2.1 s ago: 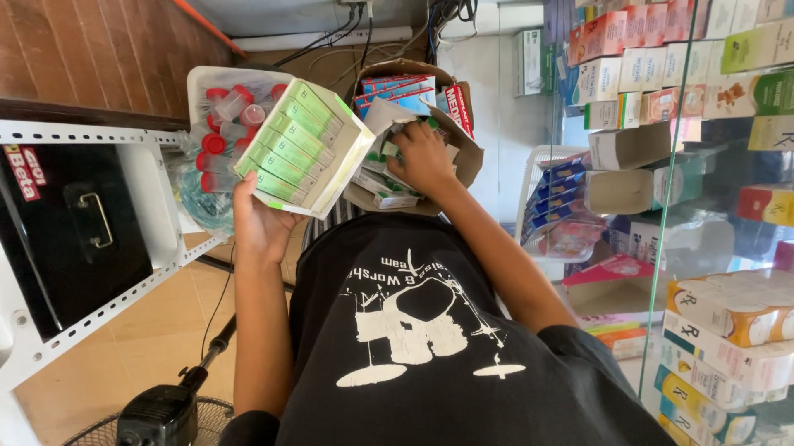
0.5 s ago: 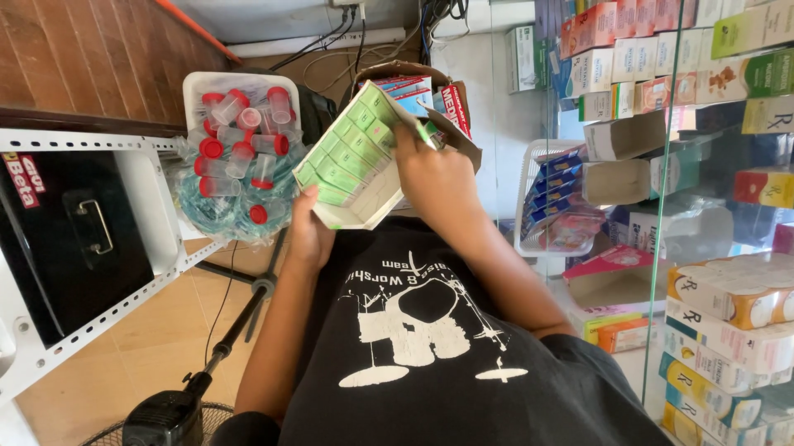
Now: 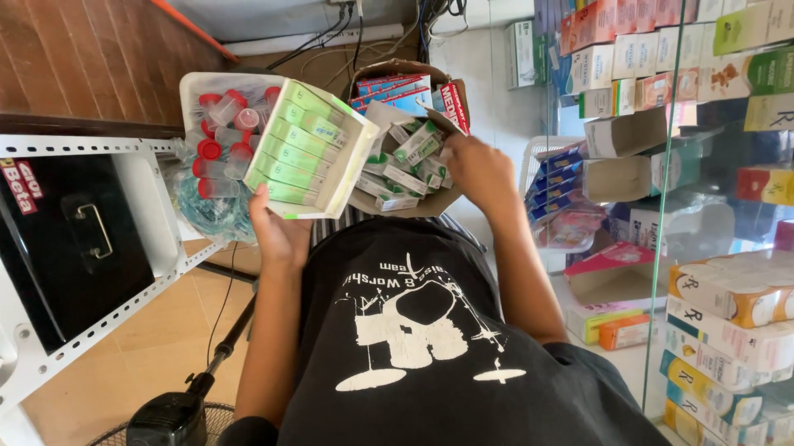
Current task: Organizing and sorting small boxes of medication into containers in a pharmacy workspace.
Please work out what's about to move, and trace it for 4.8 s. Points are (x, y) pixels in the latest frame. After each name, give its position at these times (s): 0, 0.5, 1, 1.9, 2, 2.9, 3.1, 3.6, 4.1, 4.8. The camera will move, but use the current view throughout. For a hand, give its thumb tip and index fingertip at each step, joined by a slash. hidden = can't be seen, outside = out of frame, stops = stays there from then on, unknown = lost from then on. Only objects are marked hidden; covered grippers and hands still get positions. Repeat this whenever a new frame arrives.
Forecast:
white display tray of green medicine boxes: (311, 151) (319, 155) (320, 154) (324, 154) (324, 155) (302, 148) (299, 146) (311, 153) (369, 175) (382, 180)
small green medicine box: (324, 129) (332, 135) (333, 134) (338, 135) (338, 136) (316, 127) (311, 127) (323, 133) (393, 158) (406, 163)
small green medicine box: hidden hidden hidden hidden hidden hidden hidden (397, 169) (418, 137) (417, 148)
left hand: (258, 187)/(282, 160) (267, 189)/(291, 168) (270, 188)/(293, 166) (277, 190)/(297, 168) (278, 189)/(298, 168) (257, 182)/(280, 156) (252, 184)/(273, 156) (269, 187)/(280, 162) (324, 190)/(326, 163) (337, 193)/(341, 163)
right hand: (450, 157)/(450, 146) (423, 159)/(435, 137) (415, 172)/(425, 145) (406, 183)/(408, 172) (408, 184)/(406, 175) (398, 185)/(396, 175) (399, 190)/(392, 177) (413, 170)/(399, 159) (418, 155)/(413, 122) (431, 152)/(412, 134)

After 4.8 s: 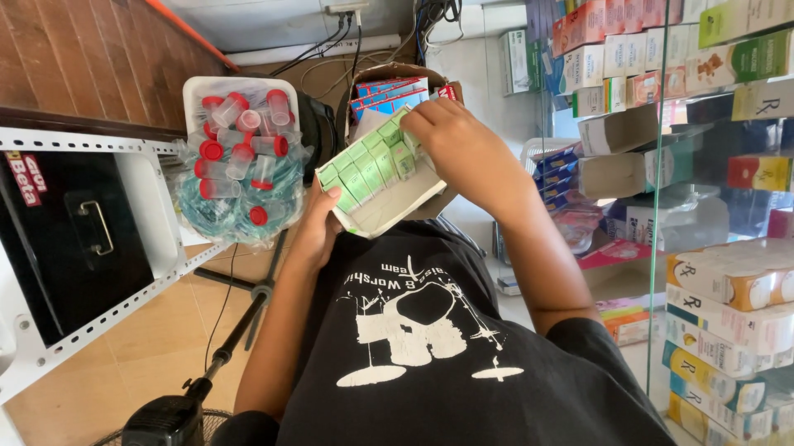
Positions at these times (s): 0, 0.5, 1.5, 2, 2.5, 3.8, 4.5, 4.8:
white display tray of green medicine boxes: (380, 176) (376, 174) (303, 164) (341, 156) (384, 156) (291, 162) (304, 160) (302, 159)
small green medicine box: (403, 160) (402, 158) (319, 146) (360, 139) (410, 144) (308, 144) (321, 142) (318, 142)
small green medicine box: (413, 141) (417, 143) (328, 131) (371, 124) (425, 133) (316, 129) (329, 129) (326, 129)
small green medicine box: hidden hidden hidden (440, 149) (359, 201) (284, 211) (296, 207) (293, 206)
left hand: (336, 189)/(339, 161) (327, 185)/(339, 161) (247, 194)/(275, 172) (288, 189)/(308, 163) (334, 182)/(345, 160) (239, 201)/(264, 176) (254, 197)/(278, 175) (252, 196)/(276, 169)
right hand: (427, 144)/(409, 127) (431, 155)/(409, 145) (401, 148)/(406, 129) (446, 168)/(453, 150) (379, 209)/(386, 202) (406, 161)/(390, 138) (402, 198)/(400, 178) (406, 174)/(402, 152)

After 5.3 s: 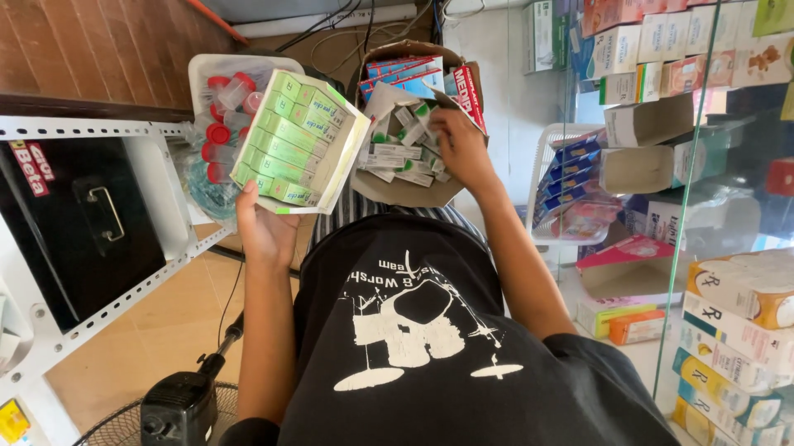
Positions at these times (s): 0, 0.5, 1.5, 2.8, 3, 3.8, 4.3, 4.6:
white display tray of green medicine boxes: (300, 144) (312, 142) (320, 141) (363, 145) (370, 149) (330, 147) (309, 146) (315, 147)
small green medicine box: (319, 125) (331, 125) (339, 123) (387, 126) (394, 130) (348, 128) (327, 125) (334, 127)
small green medicine box: (326, 111) (339, 111) (347, 111) (398, 114) (405, 117) (358, 114) (336, 112) (343, 114)
small green medicine box: (290, 192) (302, 190) (308, 190) (348, 194) (350, 196) (316, 194) (299, 196) (304, 197)
small green medicine box: hidden hidden hidden (386, 170) (363, 174) (325, 175) (308, 175) (314, 178)
left hand: (248, 182)/(272, 153) (264, 178)/(286, 152) (270, 177)/(294, 152) (314, 176)/(335, 153) (321, 179)/(337, 155) (279, 183)/(302, 159) (256, 183)/(280, 155) (263, 183)/(288, 155)
right hand: (440, 133)/(438, 114) (473, 140)/(467, 132) (444, 186)/(453, 185) (402, 187)/(415, 164) (379, 189)/(388, 174) (479, 116)/(474, 111) (437, 149)/(441, 111) (433, 151)/(436, 116)

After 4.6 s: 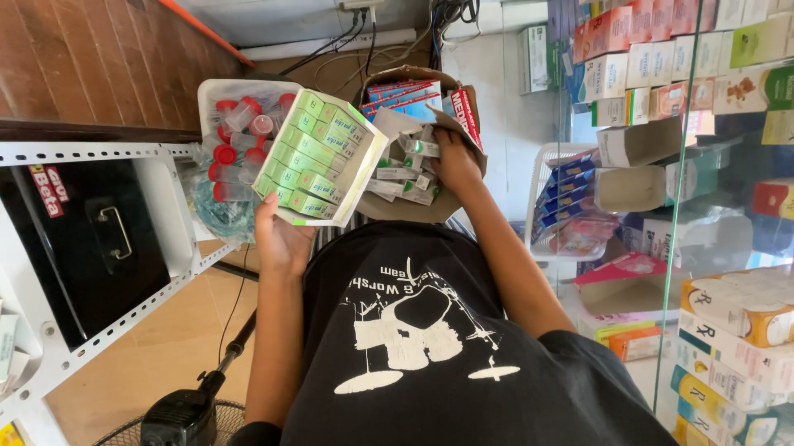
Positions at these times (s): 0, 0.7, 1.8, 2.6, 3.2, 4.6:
white display tray of green medicine boxes: (320, 157) (319, 149) (341, 153) (358, 168) (354, 164) (341, 158)
small green medicine box: (339, 139) (338, 130) (357, 135) (380, 151) (372, 146) (360, 144)
small green medicine box: (347, 126) (346, 116) (367, 122) (392, 139) (385, 134) (371, 133)
small green medicine box: (309, 206) (309, 196) (326, 198) (335, 207) (327, 207) (318, 203)
small green medicine box: (319, 187) (318, 178) (335, 181) (350, 193) (341, 192) (331, 187)
pair of white medicine boxes with red marks: hidden hidden (434, 170) (452, 169) (463, 181) (475, 160)
left hand: (270, 193)/(294, 166) (269, 183)/(293, 159) (290, 184)/(315, 161) (300, 186)/(329, 168) (281, 179)/(321, 155) (275, 180)/(307, 155)
right hand: (433, 162)/(436, 129) (427, 167)/(423, 137) (453, 181)/(433, 146) (476, 174)/(452, 144) (490, 177)/(467, 150) (495, 166)/(480, 150)

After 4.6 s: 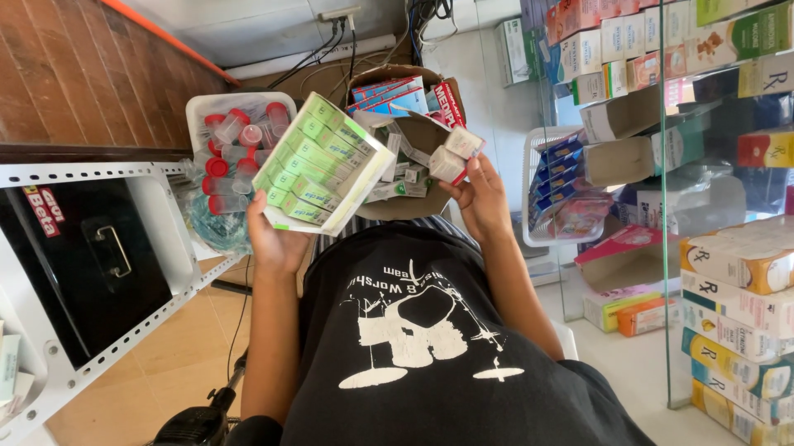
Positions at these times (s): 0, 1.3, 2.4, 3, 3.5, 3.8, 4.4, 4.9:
white display tray of green medicine boxes: (323, 165) (311, 159) (312, 151) (384, 156) (407, 174) (447, 165) (469, 116) (504, 97)
small green medicine box: (340, 150) (327, 144) (328, 133) (412, 148) (436, 168) (485, 132) (499, 95) (530, 93)
small green medicine box: (350, 138) (333, 128) (334, 118) (428, 140) (454, 160) (515, 125) (521, 90) (551, 90)
small green medicine box: (304, 211) (297, 205) (298, 200) (353, 193) (368, 211) (382, 174) (418, 120) (451, 108)
small green medicine box: (315, 195) (306, 188) (306, 181) (370, 183) (387, 201) (409, 168) (441, 116) (472, 106)
pair of white medicine boxes with red marks: (455, 155) (403, 164) hidden hidden hidden hidden hidden hidden
left hand: (258, 192)/(290, 165) (249, 190)/(280, 162) (254, 188)/(276, 156) (325, 169)/(353, 155) (322, 178)/(371, 169) (411, 237)/(342, 134) (451, 160)/(403, 49) (463, 151)/(447, 53)
right hand: (475, 159)/(459, 145) (441, 175)/(436, 158) (446, 179)/(443, 172) (453, 168)/(443, 123) (452, 209)/(458, 131) (518, 215)/(522, 134) (505, 155)/(524, 111) (536, 167)/(598, 105)

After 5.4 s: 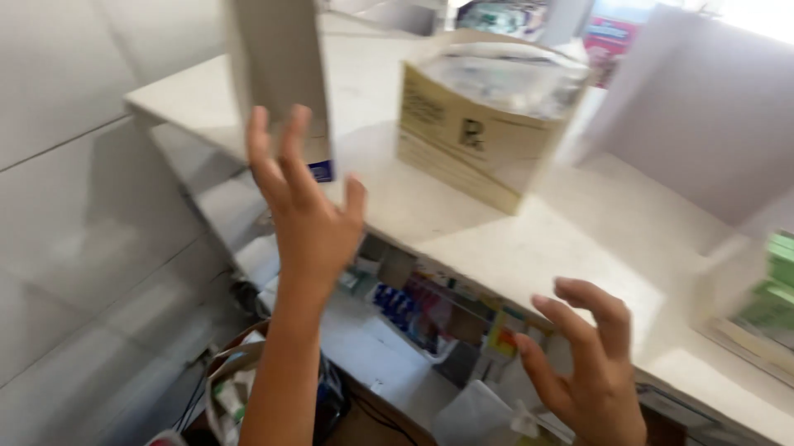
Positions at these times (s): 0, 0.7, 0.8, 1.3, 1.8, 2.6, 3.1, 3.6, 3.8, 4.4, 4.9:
tall empty cardboard display box with blue front: (279, 81) (404, 128) (408, 130) (346, 180) (273, 178) (262, 185) (266, 199) (260, 205) (257, 207) (299, 193) (366, 181)
long white medicine box with green ends: hidden hidden hidden hidden hidden hidden hidden (359, 209) (357, 207) (372, 251) (313, 193)
left hand: (349, 173)/(297, 108) (346, 200)/(344, 203) (332, 199)/(321, 212) (327, 231)/(293, 184) (279, 243)/(262, 216) (266, 245)/(248, 228) (265, 255)/(251, 240) (261, 261)/(247, 248) (260, 262)/(246, 248) (286, 254)/(264, 231) (338, 252)/(317, 216)
right hand: (520, 336)/(544, 298) (449, 280)/(470, 224) (430, 253)/(460, 185) (386, 208)/(393, 158) (380, 248)/(382, 234) (419, 220)/(422, 205) (399, 233)/(406, 220) (360, 240)/(349, 220) (350, 233)/(353, 210) (372, 231)/(385, 209) (324, 203)/(312, 181)

